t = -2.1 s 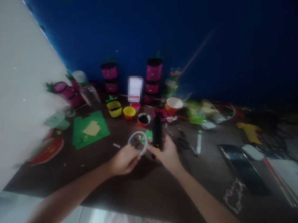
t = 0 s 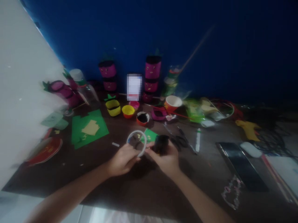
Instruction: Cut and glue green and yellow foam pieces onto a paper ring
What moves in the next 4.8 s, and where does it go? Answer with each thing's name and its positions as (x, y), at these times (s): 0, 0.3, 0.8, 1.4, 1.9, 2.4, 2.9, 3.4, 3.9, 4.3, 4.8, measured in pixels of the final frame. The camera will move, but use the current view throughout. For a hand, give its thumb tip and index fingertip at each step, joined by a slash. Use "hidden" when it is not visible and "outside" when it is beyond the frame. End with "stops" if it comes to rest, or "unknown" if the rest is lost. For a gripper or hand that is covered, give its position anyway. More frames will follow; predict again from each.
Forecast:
white tape roll ring: (137, 143) (137, 143) (135, 142) (129, 138) (124, 131) (126, 133) stops
long black cutting tool: (162, 144) (161, 144) (160, 143) (164, 132) (154, 132) (150, 144) (150, 145) (152, 144) (154, 145) (155, 143) (159, 140)
left hand: (139, 158)/(141, 157) (139, 158)/(140, 159) (138, 156)/(140, 155) (134, 151)/(137, 146) (124, 135)/(126, 137) (127, 137)/(129, 139) (128, 137)/(130, 140) (128, 138)/(130, 140) (125, 134)/(127, 138) (128, 136)/(129, 140) (128, 137)/(131, 140)
right hand: (146, 148)/(150, 145) (146, 147)/(150, 146) (147, 148)/(151, 146) (151, 144)/(153, 138) (157, 144)/(153, 137) (154, 152)/(152, 147) (153, 151)/(152, 146) (154, 150)/(152, 145) (157, 151)/(155, 145) (157, 150)/(157, 145) (161, 147)/(160, 147)

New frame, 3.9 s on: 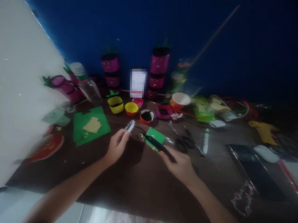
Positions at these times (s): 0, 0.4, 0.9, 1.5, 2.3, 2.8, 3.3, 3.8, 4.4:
long black cutting tool: (158, 146) (159, 144) (165, 140) (167, 137) (157, 150) (158, 150) (161, 147) (160, 150) (159, 151)
left hand: (128, 133)/(131, 137) (131, 135)/(132, 139) (131, 136)/(134, 139) (130, 135)/(129, 144) (133, 139)/(135, 143) (133, 140)/(132, 144) (131, 136)/(130, 141) (133, 139)/(132, 144) (133, 139)/(133, 144)
right hand: (163, 152)/(160, 146) (162, 151)/(162, 146) (167, 149)/(165, 148) (168, 146)/(166, 146) (161, 155)/(160, 150) (161, 156)/(159, 149) (165, 154)/(162, 148) (162, 156)/(160, 150) (162, 157)/(160, 150)

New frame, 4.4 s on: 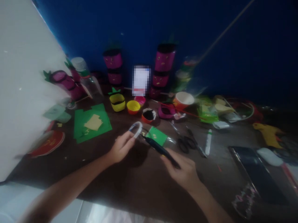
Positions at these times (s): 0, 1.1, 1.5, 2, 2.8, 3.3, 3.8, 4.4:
white tape roll ring: (135, 131) (136, 134) (140, 139) (145, 147) stops
long black cutting tool: (162, 151) (227, 134) (210, 142) (214, 141) stops
left hand: (134, 138)/(134, 143) (133, 142)/(135, 143) (138, 149)/(141, 149) (145, 157)/(149, 157) stops
right hand: (164, 157)/(161, 150) (215, 140)/(231, 135) (198, 137)/(199, 134) (157, 153)/(153, 153) (156, 154)/(153, 156) (156, 153)/(155, 155) stops

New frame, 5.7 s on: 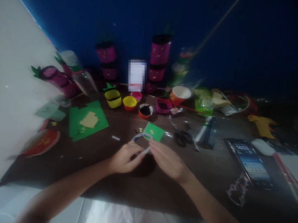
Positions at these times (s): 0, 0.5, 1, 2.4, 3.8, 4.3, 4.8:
white tape roll ring: (142, 144) (142, 144) (143, 144) (126, 129) stops
left hand: (144, 154)/(145, 156) (143, 154)/(145, 157) (144, 154)/(144, 158) (142, 136)/(143, 132) (147, 142)/(148, 138) stops
right hand: (157, 155)/(151, 145) (156, 155)/(149, 148) (155, 155)/(147, 149) (166, 138)/(166, 140) (158, 137)/(155, 135) stops

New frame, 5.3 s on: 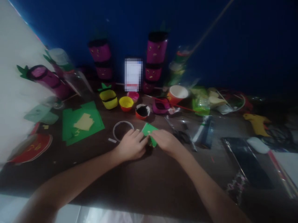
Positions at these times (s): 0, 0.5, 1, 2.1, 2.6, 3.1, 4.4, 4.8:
white tape roll ring: (123, 132) (123, 132) (123, 132) (139, 133) (143, 137) stops
left hand: (144, 144)/(148, 137) (144, 144)/(148, 136) (145, 145)/(149, 133) (140, 143)/(141, 143) (145, 148)/(150, 142) stops
right hand: (153, 138)/(149, 138) (158, 138)/(150, 136) (158, 139)/(150, 136) (156, 141)/(153, 138) (152, 145)/(150, 145) (152, 144)/(149, 145) (152, 143)/(151, 145) (152, 141)/(151, 144)

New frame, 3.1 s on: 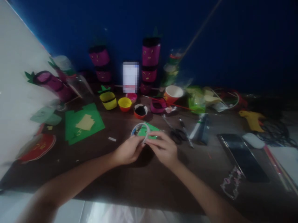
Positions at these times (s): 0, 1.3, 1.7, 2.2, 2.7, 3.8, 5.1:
white tape roll ring: (140, 134) (140, 134) (140, 134) (140, 135) (140, 134) (124, 125) (123, 125)
left hand: (143, 144)/(148, 140) (143, 145)/(148, 140) (143, 145)/(148, 139) (143, 142)/(147, 140) (142, 142)/(146, 139) (132, 133)/(134, 126) (146, 132)/(145, 132)
right hand: (149, 141)/(146, 142) (149, 139)/(148, 141) (149, 137)/(148, 141) (149, 137)/(148, 141) (147, 138)/(146, 140) (158, 128)/(157, 131) (155, 128)/(153, 130)

